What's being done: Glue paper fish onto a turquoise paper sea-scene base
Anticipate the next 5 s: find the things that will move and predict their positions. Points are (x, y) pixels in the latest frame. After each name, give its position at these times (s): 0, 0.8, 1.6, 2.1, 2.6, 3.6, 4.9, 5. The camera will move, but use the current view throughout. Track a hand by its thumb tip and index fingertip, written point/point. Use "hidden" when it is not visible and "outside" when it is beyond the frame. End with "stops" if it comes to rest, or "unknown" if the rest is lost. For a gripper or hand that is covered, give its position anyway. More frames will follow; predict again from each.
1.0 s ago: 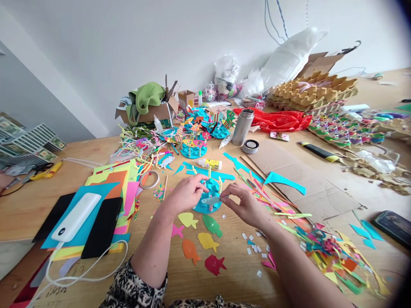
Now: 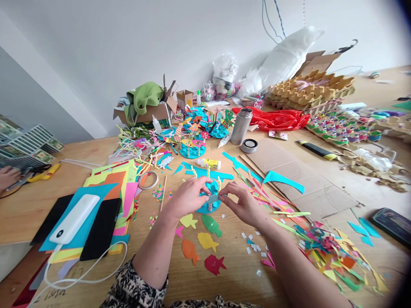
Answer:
right hand: (219, 196)/(220, 200) (220, 196)/(221, 199) (220, 196)/(219, 199) (216, 200)/(216, 197) (214, 200)/(213, 185) stops

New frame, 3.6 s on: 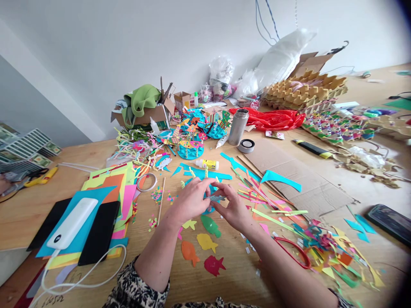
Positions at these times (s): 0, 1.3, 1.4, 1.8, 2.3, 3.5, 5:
red paper fish: (214, 265) (214, 265) (214, 265) (214, 265) (214, 265) (216, 274) (213, 217)
left hand: (206, 197)/(218, 181) (206, 197)/(216, 180) (205, 199)/(216, 179) (208, 184)/(208, 173) (194, 180)/(192, 165) (167, 193)/(167, 172) (169, 194)/(171, 182)
right hand: (212, 202)/(211, 185) (210, 200)/(211, 184) (210, 201)/(211, 184) (216, 197)/(216, 181) (237, 195)/(239, 181) (229, 297)/(220, 270) (216, 223)/(219, 223)

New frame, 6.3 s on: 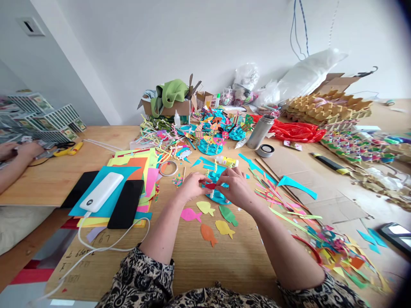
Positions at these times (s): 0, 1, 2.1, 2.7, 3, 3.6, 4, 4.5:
left hand: (212, 193)/(212, 183) (213, 188)/(213, 184) (215, 187)/(214, 184) (215, 187)/(214, 185) (213, 188)/(213, 185) (216, 177)/(213, 170) (203, 163)/(200, 159) (205, 166)/(203, 160)
right hand: (216, 186)/(216, 188) (218, 184)/(217, 187) (218, 185)/(218, 186) (217, 185)/(217, 186) (229, 173)/(228, 166) (259, 187)/(257, 179) (219, 241)/(216, 237) (212, 248)/(215, 248)

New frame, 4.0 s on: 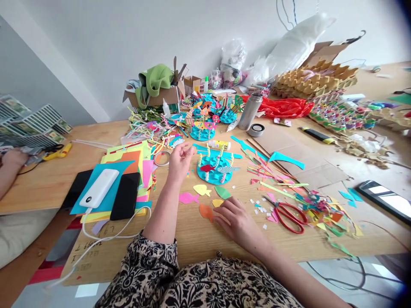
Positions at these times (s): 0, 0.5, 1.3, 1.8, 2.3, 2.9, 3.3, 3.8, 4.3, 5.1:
orange paper fish: (205, 211) (205, 213) (218, 196) (224, 187) (227, 180) (238, 154) (235, 157) stops
left hand: (194, 147)/(191, 145) (196, 150)/(193, 145) (219, 173)/(216, 173) (222, 185)/(217, 185) (226, 178)/(219, 179) (225, 148)/(230, 140) (224, 152)/(233, 142) (226, 152)/(233, 144) (230, 156)/(234, 145) (228, 155)/(233, 145)
right hand: (215, 217)/(213, 214) (210, 224)/(213, 223) (228, 198)/(229, 210) (239, 188)/(233, 197) (233, 183)/(234, 185) (244, 152)/(243, 156) (240, 156)/(240, 158) (239, 155)/(239, 157) stops

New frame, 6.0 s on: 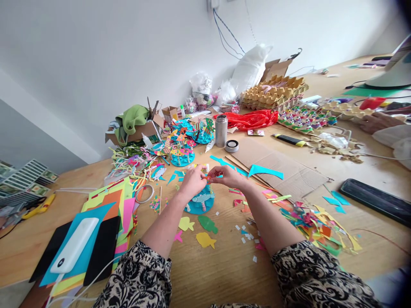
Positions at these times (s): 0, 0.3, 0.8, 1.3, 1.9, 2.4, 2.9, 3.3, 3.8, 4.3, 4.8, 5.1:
left hand: (204, 180)/(208, 169) (205, 180)/(209, 169) (207, 179)/(208, 169) (207, 166)/(210, 173) (203, 165)/(205, 169) (204, 179)/(205, 179) (204, 180)/(206, 177) (205, 181)/(206, 179) (204, 181)/(207, 179) (199, 179)/(203, 174) (187, 182)/(187, 170) (166, 199)/(164, 184)
right hand: (208, 182)/(208, 179) (206, 182)/(208, 179) (207, 181)/(208, 179) (207, 182)/(207, 179) (213, 173)/(210, 173) (207, 182)/(205, 178) (208, 181)/(205, 179) (207, 180)/(208, 181) (209, 179)/(210, 183) (208, 180)/(207, 179) (216, 159)/(217, 157) (206, 187)/(207, 188)

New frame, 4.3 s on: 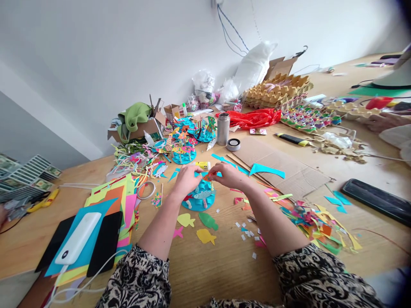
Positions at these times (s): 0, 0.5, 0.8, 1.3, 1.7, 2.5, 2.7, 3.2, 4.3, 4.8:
golden yellow paper fish: (205, 235) (205, 235) (205, 235) (205, 235) (202, 238) (195, 221) (195, 221) (177, 200) (155, 184) (131, 177)
left hand: (200, 177)/(204, 172) (188, 179)/(188, 167) (168, 194)/(166, 180) (153, 193)/(149, 177) (151, 192)/(150, 178) (189, 213)/(189, 216) (189, 212)/(188, 216) (168, 197)/(167, 201) (145, 185)/(145, 187) (121, 183)/(120, 185)
right hand: (209, 177)/(208, 177) (218, 156)/(218, 154) (207, 183)/(208, 184) (211, 244)/(214, 244) (211, 241)/(212, 247) (201, 222)/(205, 236) (196, 226)/(204, 232) (206, 210)/(210, 216) (221, 207)/(222, 208) (221, 206)/(220, 206)

